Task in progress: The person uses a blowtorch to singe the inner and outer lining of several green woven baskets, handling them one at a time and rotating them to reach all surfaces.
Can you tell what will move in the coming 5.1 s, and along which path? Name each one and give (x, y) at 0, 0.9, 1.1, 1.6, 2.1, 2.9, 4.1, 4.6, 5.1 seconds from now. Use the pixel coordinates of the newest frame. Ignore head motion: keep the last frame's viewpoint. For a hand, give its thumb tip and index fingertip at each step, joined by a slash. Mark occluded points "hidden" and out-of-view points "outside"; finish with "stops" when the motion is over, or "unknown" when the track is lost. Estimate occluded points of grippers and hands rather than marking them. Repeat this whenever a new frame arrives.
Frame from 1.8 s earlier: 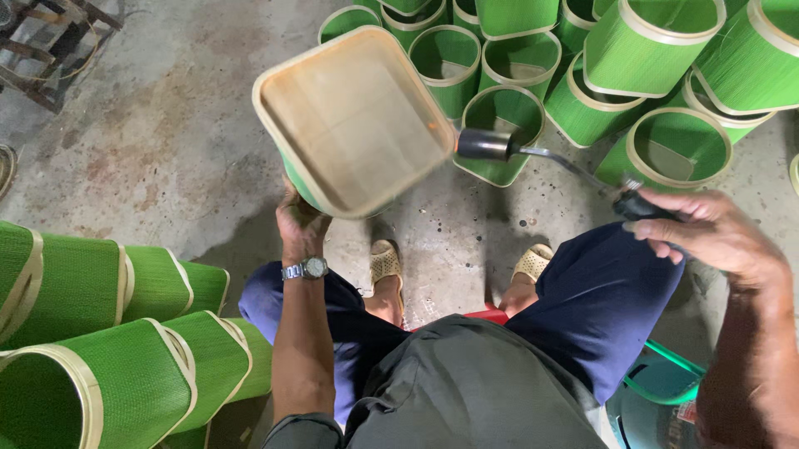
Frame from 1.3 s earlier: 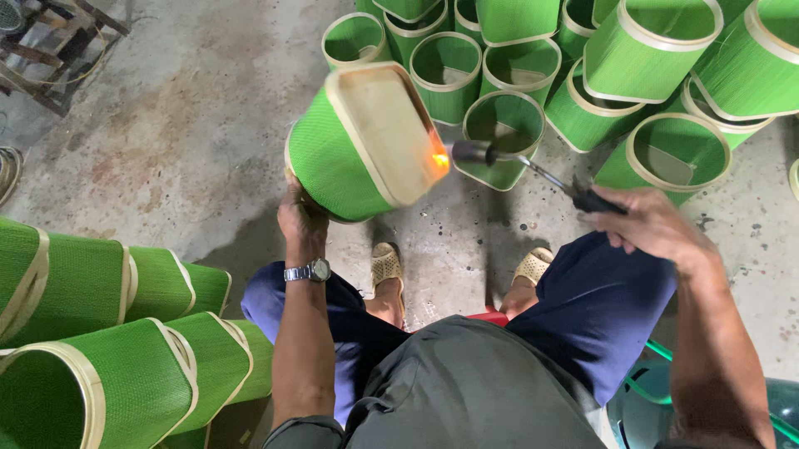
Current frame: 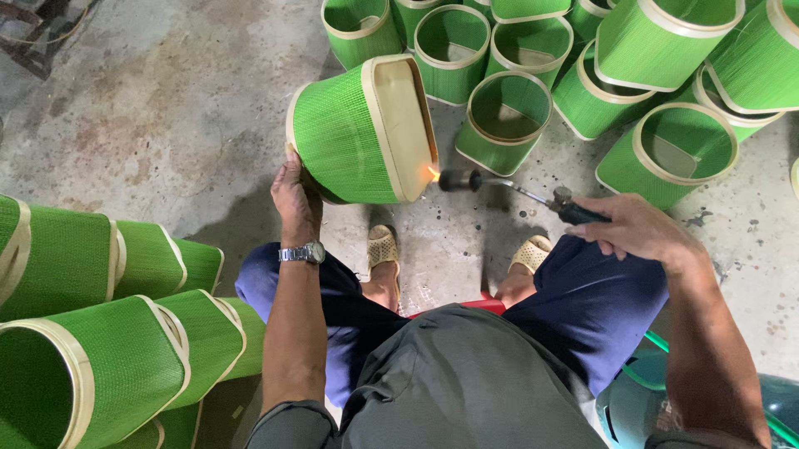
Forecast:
gas blowtorch: (527, 195) (527, 145) (534, 139) (493, 138) (477, 101) (474, 151) (462, 105) (430, 88) (509, 69)
green woven basket: (360, 132) (356, 142) (364, 137) (397, 118) (401, 119) (400, 120) (23, 263) outside outside
left hand: (290, 154)/(301, 147) (311, 146)/(312, 145) (331, 146)/(332, 148) (385, 194)/(388, 184) (391, 200)/(395, 188) (374, 194)/(377, 182) outside outside outside
right hand: (574, 230)/(574, 200) (577, 194)/(573, 156) (591, 188)/(591, 149) (542, 179)/(532, 142) (518, 165)/(525, 115) (528, 165)/(515, 146) (514, 180)/(505, 149) (505, 185)/(496, 158) (558, 154)/(555, 124)

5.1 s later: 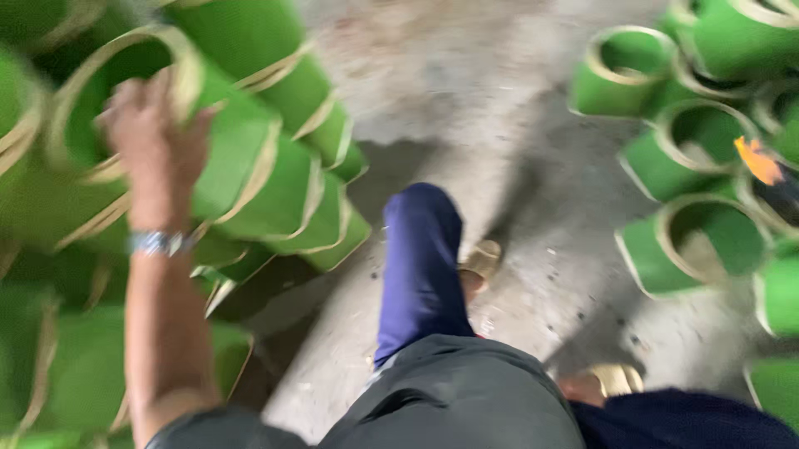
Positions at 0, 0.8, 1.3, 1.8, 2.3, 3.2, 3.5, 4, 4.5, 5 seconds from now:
gas blowtorch: (783, 197) outside outside outside outside outside outside (685, 302) (717, 315) (736, 301)
green woven basket: (773, 189) (773, 189) (773, 189) (773, 189) (741, 189) (640, 242) (632, 243) stops
green woven basket: (696, 136) (696, 136) (696, 136) (696, 136) (664, 134) (534, 211) stops
green woven basket: (693, 236) (693, 236) (693, 236) (693, 236) (662, 237) (568, 307) (561, 307) stops
left hand: (210, 118)/(169, 82) (597, 223)/(617, 200) (684, 213)/(721, 170) (675, 214)/(709, 179) (662, 197)/(688, 182) (578, 274)/(598, 240) (549, 250)/(571, 228) (545, 178)/(545, 161) (549, 181)/(551, 162) (549, 183)/(553, 163)
right hand: (770, 302)/(788, 275) outside outside outside outside outside outside (703, 356)/(726, 354) (715, 357)/(743, 363) (732, 346)/(752, 364)

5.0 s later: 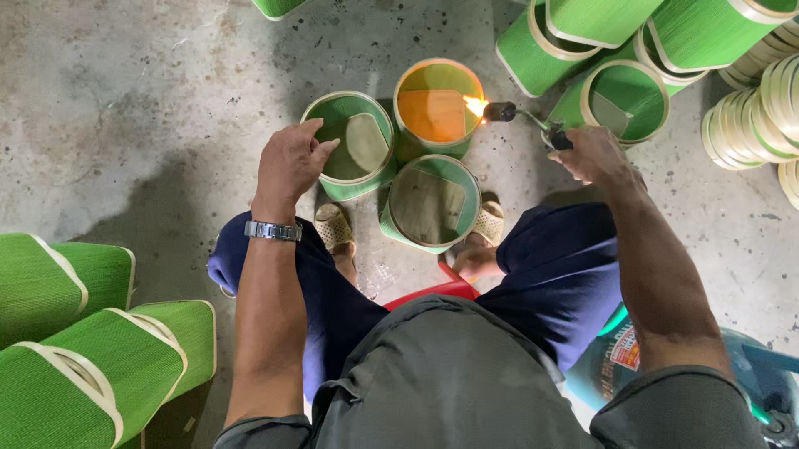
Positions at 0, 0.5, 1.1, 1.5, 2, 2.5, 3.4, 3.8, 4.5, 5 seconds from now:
gas blowtorch: (532, 120) (536, 87) (513, 51) (482, 43) (442, 46) (423, 89) (436, 70) (477, 80) (457, 80) (474, 94)
right hand: (550, 158)/(567, 159) (563, 118)/(571, 117) (542, 78)/(551, 81) (513, 66)/(526, 68) (479, 58)/(485, 61) (463, 101)/(464, 96) (470, 93)/(468, 88) (496, 88)/(490, 86) (475, 94)/(478, 93) (497, 117)/(504, 114)

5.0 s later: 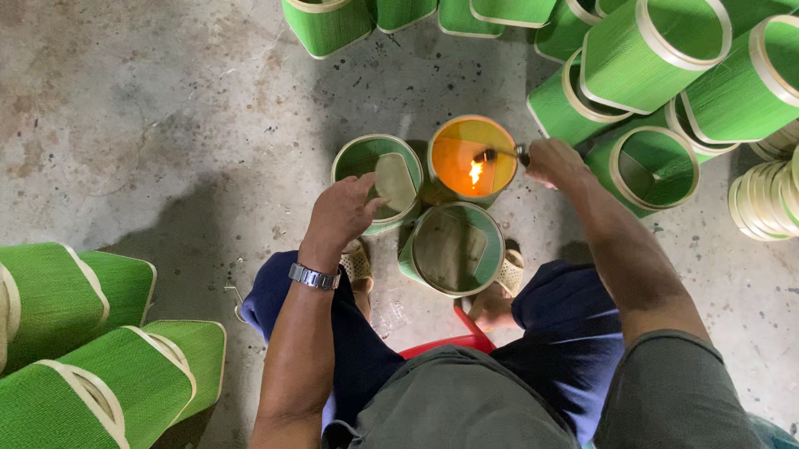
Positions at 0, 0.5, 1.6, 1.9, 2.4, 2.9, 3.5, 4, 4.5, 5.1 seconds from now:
gas blowtorch: (507, 153) (518, 163) (505, 136) (553, 138) (626, 104) (617, 118) (607, 111) (636, 118) (609, 154) (585, 169)
green woven basket: (471, 161) (471, 161) (471, 161) (471, 161) (455, 172) (454, 145) (395, 134) (366, 148) outside (347, 12)
left hand: (382, 202)/(374, 178) (384, 202)/(374, 176) (392, 214)/(383, 191) (411, 209)/(411, 206) (461, 213)/(456, 212) (445, 130)/(438, 133) (291, 72)/(303, 81) (313, 154)/(343, 153) (280, 108)/(305, 78) (269, 108)/(297, 79)
right hand: (528, 177)/(534, 175) (547, 166)/(550, 163) (537, 170)/(540, 166) (574, 175)/(584, 164) (640, 165)/(659, 133) (637, 173)/(642, 152) (675, 191)/(671, 147) (702, 217)/(698, 165) (660, 236)/(656, 188) (629, 247)/(624, 206)

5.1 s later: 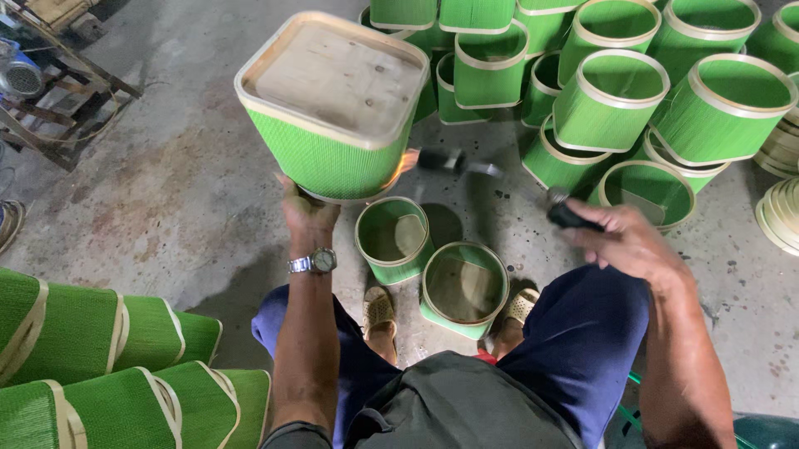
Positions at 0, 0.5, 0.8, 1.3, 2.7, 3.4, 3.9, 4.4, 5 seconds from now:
gas blowtorch: (514, 181) (554, 182) (569, 177) (563, 167) (469, 173) (476, 141) (461, 169) (444, 219) (456, 191)
green woven basket: (333, 110) (340, 125) (351, 155) (368, 176) (371, 194) (358, 187) (360, 191) (357, 178) (340, 188)
left hand: (283, 175)/(302, 155) (251, 159)/(273, 138) (243, 145)/(264, 135) (290, 149)/(299, 159) (342, 190)/(350, 194) (351, 213)/(350, 213) (344, 200)/(353, 203) (307, 202)/(318, 196) (298, 222)/(302, 212)
right hand: (568, 239)/(559, 206) (616, 238)/(604, 206) (631, 237)/(615, 204) (621, 223)/(607, 193) (509, 222)/(506, 184) (525, 178)/(516, 144) (516, 210)/(508, 172) (499, 254)/(498, 221) (505, 233)/(499, 197)

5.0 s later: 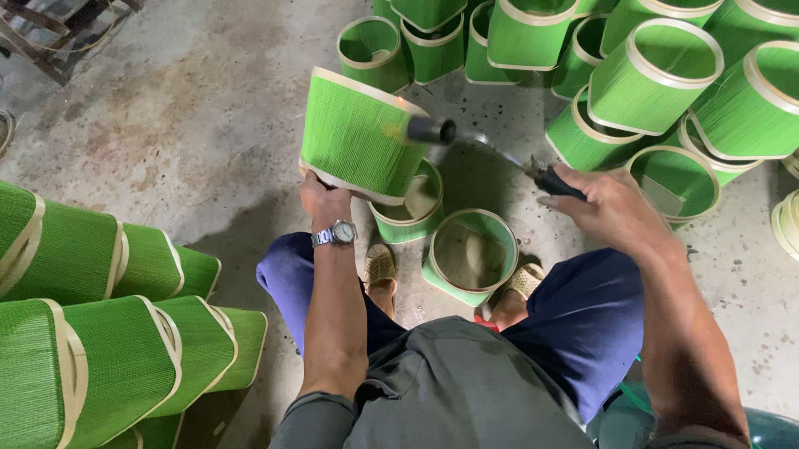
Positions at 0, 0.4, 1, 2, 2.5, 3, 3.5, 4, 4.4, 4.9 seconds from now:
gas blowtorch: (499, 151) (523, 154) (537, 165) (592, 120) (543, 153) (519, 189) (583, 141) (613, 120) (597, 139) (603, 121)
green woven basket: (365, 137) (358, 126) (353, 106) (378, 131) (378, 134) (372, 119) (369, 134) (369, 151) (342, 80) (388, 127)
left hand: (317, 168)/(320, 158) (304, 168)/(313, 152) (297, 160)/(306, 150) (275, 116)/(290, 113) (292, 111)/(297, 110) (283, 106)/(288, 102) (275, 102)/(281, 97) (265, 102)/(279, 110) (297, 129)/(319, 114) (280, 112)/(303, 108)
right hand: (545, 202)/(545, 163) (570, 222)/(570, 184) (593, 231)/(585, 201) (649, 197)/(640, 160) (611, 210)/(600, 171) (591, 240)/(577, 204) (647, 206)/(639, 167) (695, 179)/(679, 144) (660, 199)/(645, 166) (660, 186)/(645, 157)

